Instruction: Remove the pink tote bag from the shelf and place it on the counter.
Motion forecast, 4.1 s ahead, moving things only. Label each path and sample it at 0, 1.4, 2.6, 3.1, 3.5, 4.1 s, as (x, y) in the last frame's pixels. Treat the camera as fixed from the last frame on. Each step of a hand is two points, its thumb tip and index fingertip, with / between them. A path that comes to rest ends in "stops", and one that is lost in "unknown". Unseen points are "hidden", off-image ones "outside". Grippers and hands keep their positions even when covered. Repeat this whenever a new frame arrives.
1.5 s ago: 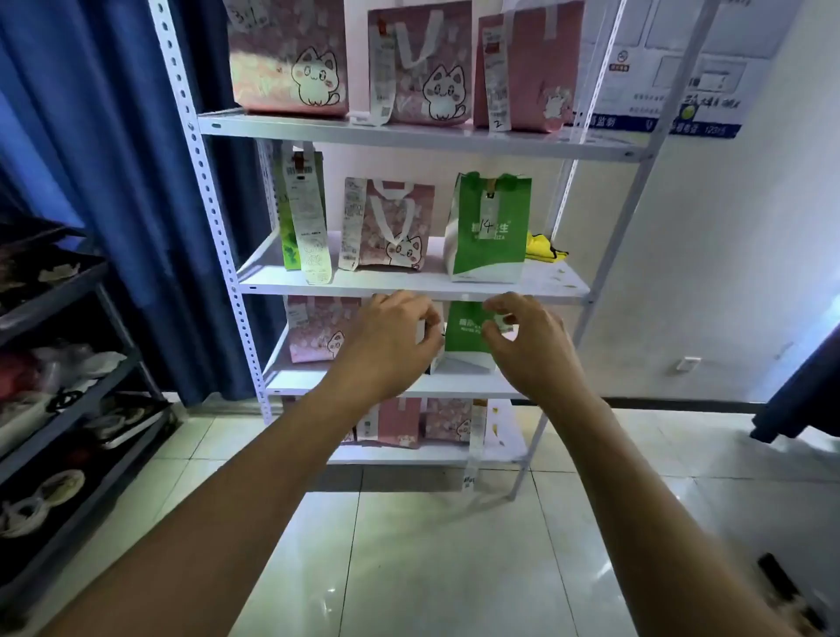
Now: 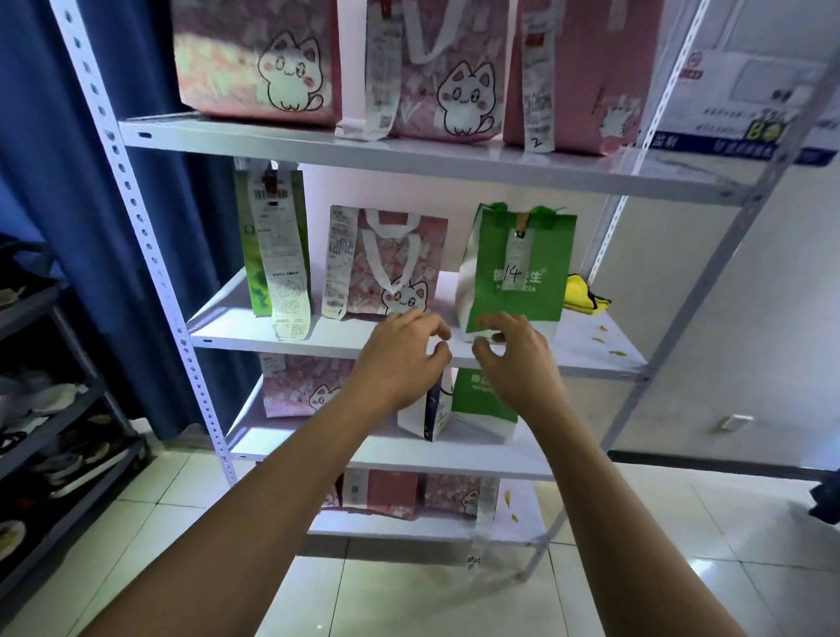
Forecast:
pink patterned tote bag with long receipt: (455, 493) (455, 493) (462, 485) (466, 488) (470, 507) (512, 545)
left hand: (445, 341)/(446, 335) (498, 479)/(496, 474) (444, 495)/(426, 478) (439, 494)/(433, 481) (438, 516)/(437, 502) (475, 550)/(469, 533)
right hand: (476, 338)/(476, 318) (529, 495)/(523, 484) (489, 500)/(500, 487) (493, 504)/(498, 490) (505, 523)/(507, 511) (551, 571)/(556, 563)

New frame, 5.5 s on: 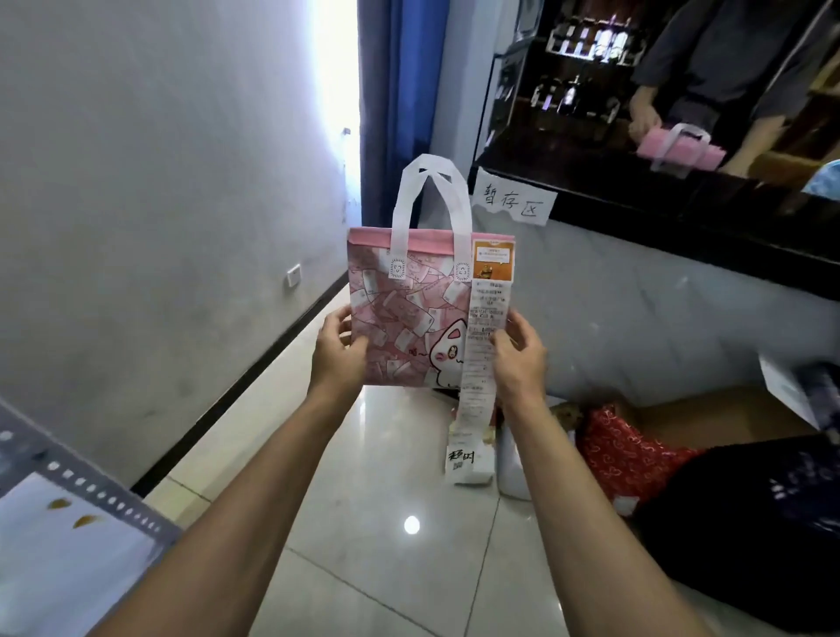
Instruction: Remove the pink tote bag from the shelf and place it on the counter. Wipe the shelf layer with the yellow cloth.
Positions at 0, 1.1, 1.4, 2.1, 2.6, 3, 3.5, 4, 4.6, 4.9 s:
pink patterned tote bag with long receipt: (428, 310) (563, 111) (561, 96) (554, 91) (556, 89) (556, 89) (563, 81) (578, 90) hidden hidden
left hand: (366, 325)/(356, 305) (508, 138)/(505, 113) (511, 126)/(510, 102) (509, 122)/(509, 100) (509, 115)/(512, 95) (511, 113)/(510, 97) (515, 116)/(517, 105) (493, 139)/(491, 135) (386, 197)/(373, 191) (327, 310)/(309, 300)
right hand: (492, 322)/(500, 307) (600, 140)/(609, 126) (596, 126)/(606, 115) (587, 121)/(600, 110) (591, 117)/(603, 108) (590, 116)/(601, 109) (583, 114)/(592, 101) (517, 138)/(514, 126) (392, 180)/(380, 167) (330, 266)/(308, 254)

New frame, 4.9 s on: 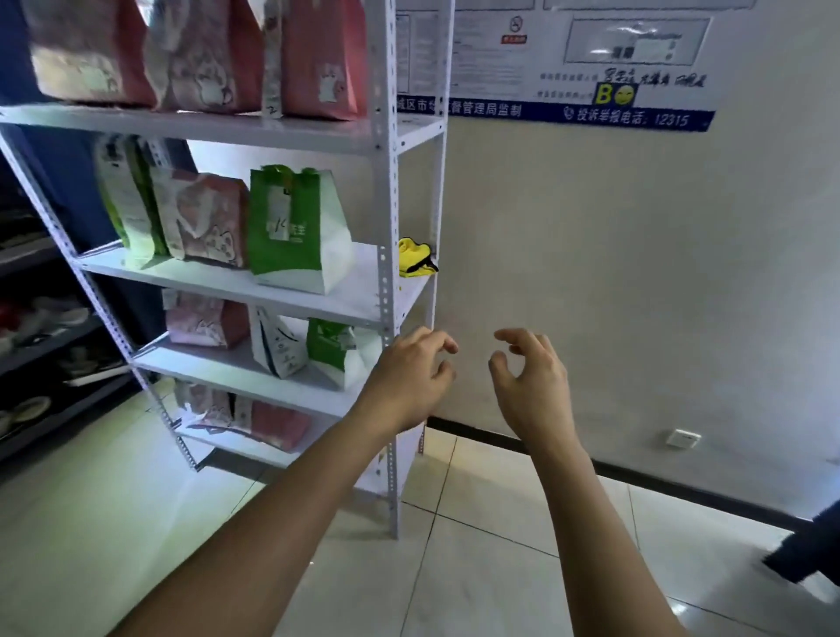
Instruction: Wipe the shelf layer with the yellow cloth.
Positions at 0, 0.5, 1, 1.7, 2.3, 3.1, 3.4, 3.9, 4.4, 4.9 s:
yellow cloth with black trim: (415, 259) (415, 259) (415, 259) (415, 259) (415, 259) (415, 259) (415, 259) (408, 258) (399, 270) (427, 243)
left hand: (440, 361)/(447, 350) (172, 393)/(187, 378) (127, 347)/(139, 336) (202, 278)/(210, 274) (376, 299)/(385, 296) (470, 272)/(472, 269) (448, 258)/(447, 255) (434, 254)/(430, 250) (440, 245)/(435, 242) (452, 186)/(442, 178)
right hand: (488, 352)/(488, 334) (236, 370)/(239, 348) (187, 326)/(191, 310) (241, 280)/(245, 271) (397, 296)/(400, 289) (494, 262)/(492, 256) (459, 248)/(455, 244) (405, 243)/(402, 239) (403, 268)/(399, 258) (439, 217)/(432, 229)

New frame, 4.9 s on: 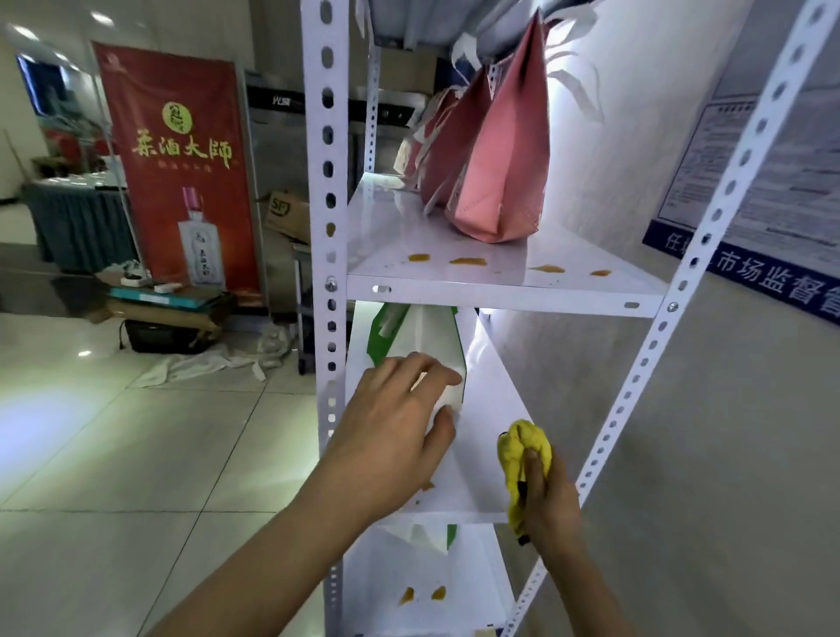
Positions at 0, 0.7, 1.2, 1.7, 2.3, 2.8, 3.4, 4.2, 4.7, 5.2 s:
yellow cloth with black trim: (522, 470) (418, 223) (433, 266) (496, 276) (573, 279) (539, 291) (427, 237) (433, 252) (477, 281) (587, 295)
left hand: (444, 407)/(456, 382) (376, 345)/(387, 306) (393, 327)/(408, 301) (423, 304)/(438, 283) (418, 308)/(434, 282) (386, 327)/(402, 305) (387, 327)/(390, 330) (383, 307)/(384, 309) (400, 307)/(402, 298) (403, 318)/(405, 283)
right hand: (536, 448)/(525, 456) (391, 198)/(405, 186) (417, 232)/(422, 232) (475, 241)/(474, 239) (553, 244)/(560, 250) (515, 256)/(515, 256) (395, 218)/(428, 211) (402, 223)/(418, 224) (461, 245)/(472, 259) (550, 253)/(574, 272)

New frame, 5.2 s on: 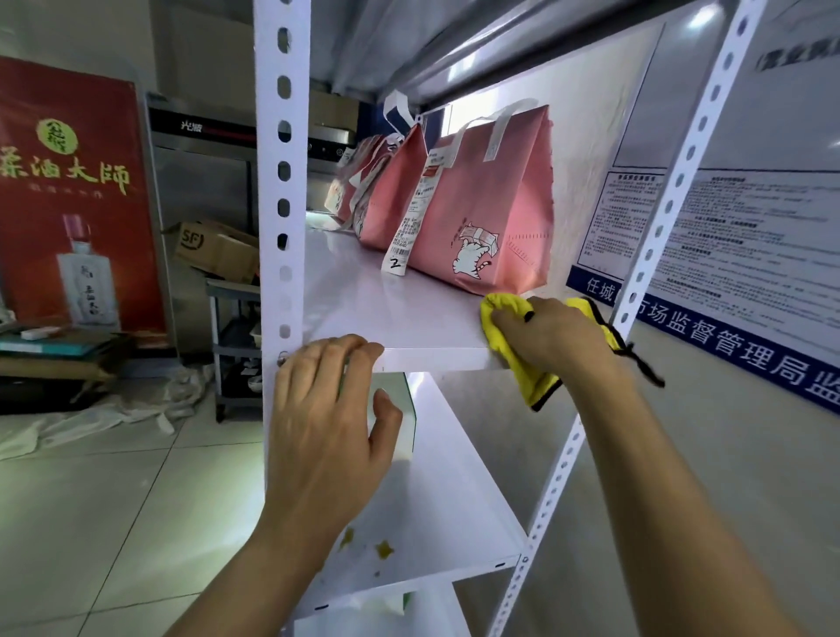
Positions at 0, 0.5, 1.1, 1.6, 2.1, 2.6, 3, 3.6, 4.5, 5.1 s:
yellow cloth with black trim: (533, 344) (492, 361) (497, 348) (527, 409) (464, 503) (372, 528) (314, 525) (332, 552) (439, 517) (392, 516)
left hand: (370, 392)/(369, 353) (364, 404)/(362, 347) (359, 395)/(358, 358) (357, 450)/(368, 415) (343, 573)/(352, 541) outside/(337, 633) outside outside/(318, 626) outside/(347, 602) outside/(343, 599)
right hand: (502, 309)/(522, 324) (465, 321)/(473, 334) (484, 305)/(498, 329) (528, 373)/(536, 396) (468, 467)/(468, 492) (372, 510)/(375, 497) (295, 540)/(297, 510) (318, 568)/(325, 549) (426, 526)/(437, 502) (378, 526)/(385, 501)

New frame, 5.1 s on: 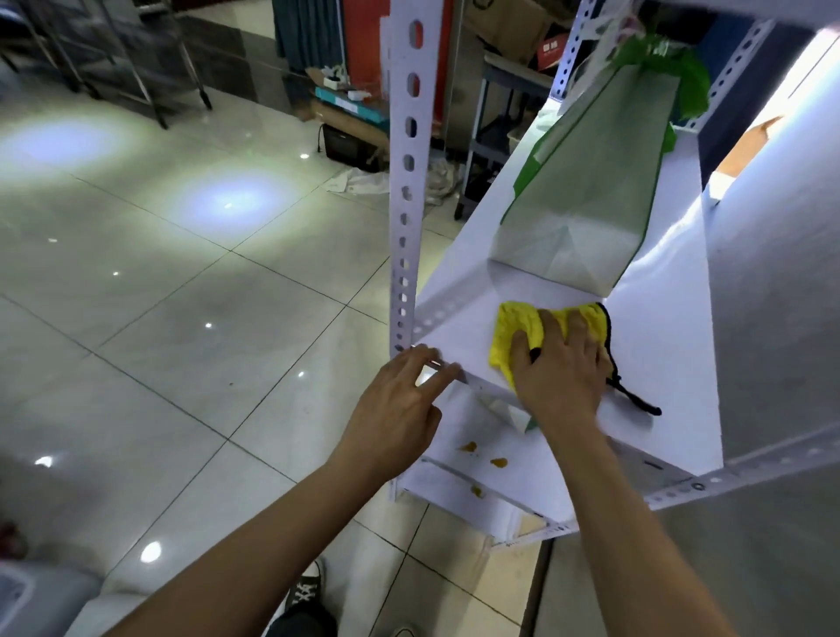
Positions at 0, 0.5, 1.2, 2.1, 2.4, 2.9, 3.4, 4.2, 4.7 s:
yellow cloth with black trim: (541, 336) (480, 320) (590, 395) (480, 519) (439, 440) (486, 472) (529, 479) (468, 461) (452, 448)
left hand: (417, 405)/(449, 369) (411, 405)/(439, 359) (414, 426)/(430, 366) (382, 523)/(396, 481) (389, 524)/(401, 483) (409, 498)/(424, 461) (418, 494)/(432, 454) (408, 486)/(413, 452) (398, 491)/(411, 451)
right hand: (519, 334)/(543, 319) (466, 321)/(479, 298) (570, 390)/(599, 383) (485, 508)/(487, 506) (431, 447)/(438, 430) (472, 471)/(491, 460) (512, 473)/(536, 462) (452, 461)/(470, 444) (436, 447)/(450, 431)

